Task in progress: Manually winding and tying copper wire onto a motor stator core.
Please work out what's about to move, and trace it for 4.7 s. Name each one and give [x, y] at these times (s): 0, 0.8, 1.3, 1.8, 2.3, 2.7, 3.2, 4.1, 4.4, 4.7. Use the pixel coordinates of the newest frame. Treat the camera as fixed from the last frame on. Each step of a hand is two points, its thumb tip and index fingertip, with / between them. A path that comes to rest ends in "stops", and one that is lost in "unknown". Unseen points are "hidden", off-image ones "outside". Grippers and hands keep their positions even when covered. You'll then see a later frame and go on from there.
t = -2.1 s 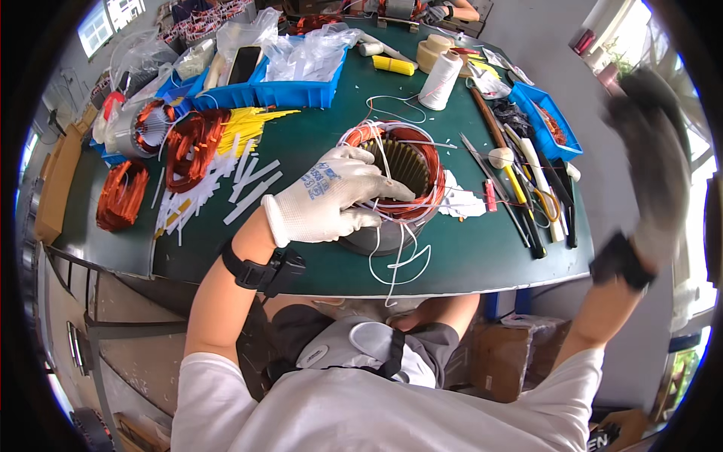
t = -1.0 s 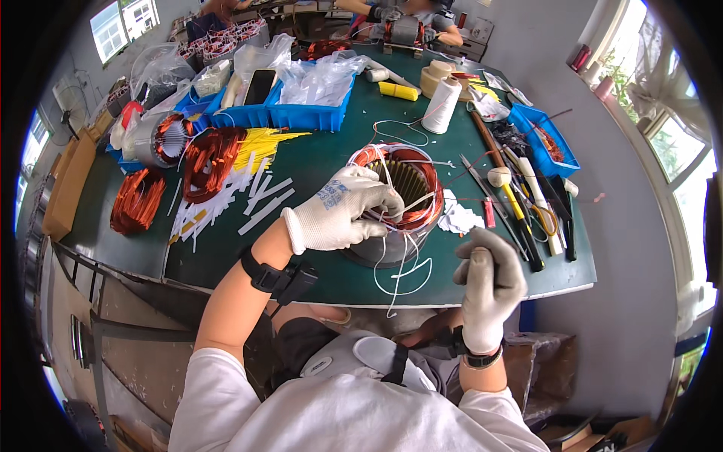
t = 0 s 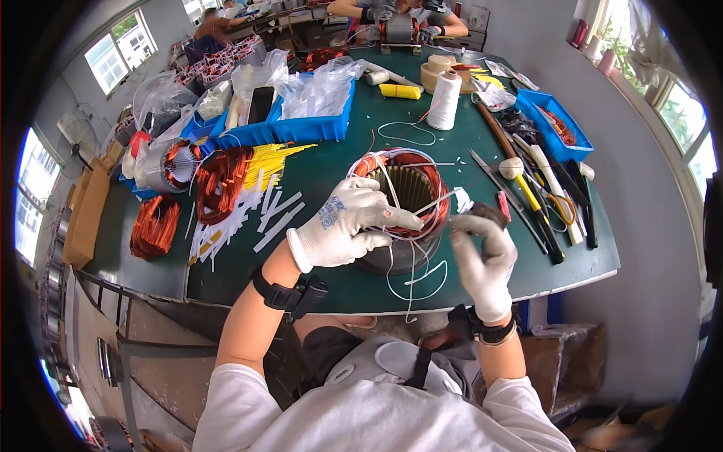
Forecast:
left hand: [386, 246]/[415, 224] [388, 245]/[415, 218] [393, 243]/[412, 216] [390, 241]/[399, 233] [387, 238]/[396, 233] [384, 237]/[399, 231] [382, 237]/[398, 232] [388, 239]/[407, 240] [383, 246]/[405, 254] [384, 238]/[407, 240]
right hand: [458, 231]/[453, 218] [454, 233]/[449, 223] [418, 236]/[420, 221] [414, 226]/[416, 220] [416, 230]/[420, 224] [417, 209]/[420, 208] [424, 202]/[423, 213] [427, 213]/[421, 212] [428, 213]/[422, 210] [424, 213]/[421, 204]

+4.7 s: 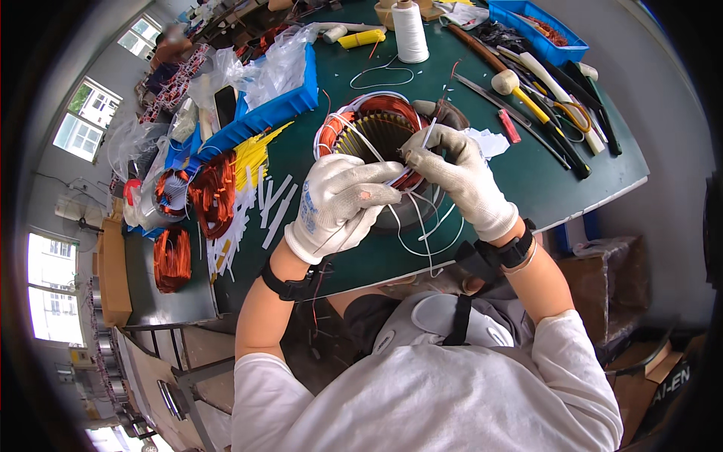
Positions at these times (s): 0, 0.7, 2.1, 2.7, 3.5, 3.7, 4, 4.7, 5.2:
motor stator with copper windings: [375, 150] [382, 168] [375, 154] [374, 155] [380, 150] [381, 150] [379, 152] stops
white lacing cord: [427, 231] [436, 226] [400, 115] [531, 111] [525, 163] [512, 206] [498, 214] [475, 213] [487, 208]
left hand: [376, 199]/[397, 197] [387, 193]/[398, 192] [390, 200]/[399, 196] [383, 201]/[398, 195] stops
right hand: [411, 160]/[406, 150] [316, 150]/[333, 125] [369, 4]/[351, 19] [669, 83]/[652, 49] [608, 132]/[585, 128] [570, 206]/[567, 202] [510, 163]/[506, 162] [502, 178]/[484, 166] [587, 221]/[578, 222]

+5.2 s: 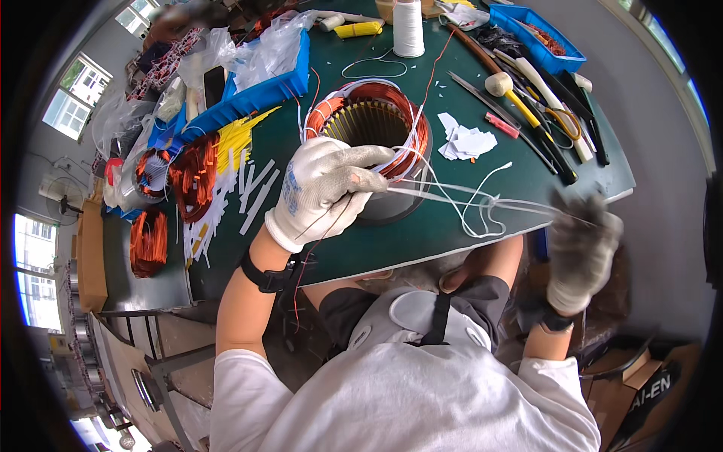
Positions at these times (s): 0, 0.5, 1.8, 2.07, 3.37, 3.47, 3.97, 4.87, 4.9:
white lacing cord: [474, 203] [468, 257] [436, 237] [406, 220] [401, 209] [401, 209] [401, 206] [394, 203] [394, 203]
left hand: [365, 186]/[379, 187] [361, 191]/[383, 189] [368, 190]/[383, 186] [366, 191]/[384, 188] [355, 192]/[347, 174] [351, 189]/[347, 174] [333, 192]/[337, 181] [344, 185]/[341, 184] [344, 184]/[342, 184]
right hand: [576, 223]/[567, 223] [537, 346]/[537, 342] [457, 115]/[463, 112] [419, 244]/[405, 234] [399, 230]/[390, 232] [401, 229]/[391, 231] [400, 228]/[389, 231] [394, 234]/[382, 237] [394, 234]/[382, 237]

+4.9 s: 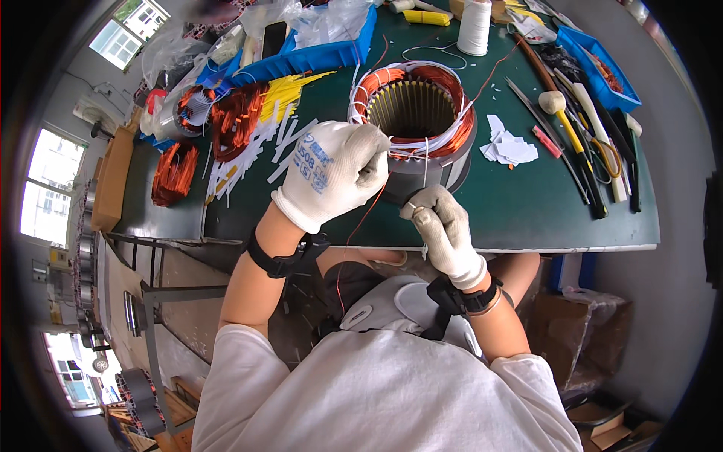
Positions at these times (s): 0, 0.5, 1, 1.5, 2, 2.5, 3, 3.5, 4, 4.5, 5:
white lacing cord: [426, 183] [426, 182] [427, 182] [430, 185] [454, 239] [469, 220] [464, 214] [476, 207] [458, 218] [437, 194] [447, 190]
left hand: [382, 151]/[380, 149] [385, 159]/[398, 146] [341, 186]/[323, 181] [421, 160]/[434, 127] [416, 166]/[426, 152] [411, 163]/[428, 153] [422, 173]/[428, 162] [418, 169]/[430, 163] [414, 167]/[425, 163] [396, 167]/[416, 164] [406, 157]/[407, 133]
right hand: [419, 212]/[406, 213] [422, 213]/[409, 212] [425, 212]/[411, 212] [428, 216]/[413, 218] [450, 163]/[448, 137] [455, 165]/[438, 151] [458, 187]/[440, 170] [454, 141]/[446, 126] [441, 150]/[432, 135] [469, 210]/[434, 225] [463, 234]/[439, 233]

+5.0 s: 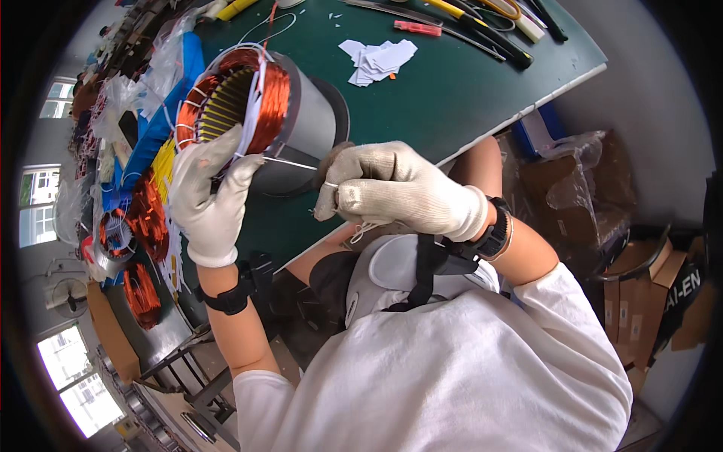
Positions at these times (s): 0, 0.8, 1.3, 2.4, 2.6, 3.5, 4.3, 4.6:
motor stator with copper windings: [258, 115] [257, 112] [243, 114] [238, 124] [229, 127] [234, 130] [248, 123] [254, 123]
white lacing cord: [299, 166] [380, 193] [376, 154] [292, 189] [270, 163] [328, 186] [330, 203] [322, 216]
pile of white paper pieces: [377, 60] [377, 60] [356, 50] [325, 26] stops
left hand: [258, 157]/[240, 137] [259, 163]/[238, 138] [276, 163]/[250, 138] [266, 165]/[183, 116] [260, 163]/[124, 172] [262, 159]/[120, 198] [248, 158]/[103, 190] [252, 157]/[219, 114]
right hand: [345, 200]/[329, 212] [495, 173]/[497, 165] [362, 72]/[358, 41] [310, 170]/[285, 168] [290, 187]/[261, 182] [284, 160]/[246, 125] [277, 170]/[223, 119] [263, 163]/[249, 94]

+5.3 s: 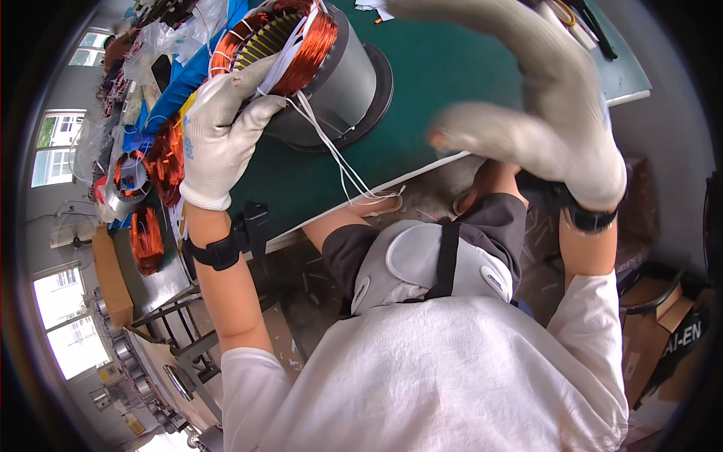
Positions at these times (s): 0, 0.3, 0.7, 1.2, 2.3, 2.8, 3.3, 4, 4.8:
motor stator with copper windings: [296, 68] [299, 65] [297, 56] [290, 46] [273, 57] [273, 57] [276, 56] [270, 53] [280, 53]
left hand: [281, 99]/[275, 64] [289, 100]/[281, 64] [303, 107]/[284, 63] [312, 112]/[298, 76] [318, 102]/[307, 63] [319, 104]/[306, 63] [324, 109]/[318, 61] [324, 107]/[306, 55] [314, 112]/[301, 74]
right hand: [438, 129]/outside [506, 217]/[505, 202] [499, 217]/[507, 193] [502, 202]/[498, 187] outside outside outside outside outside

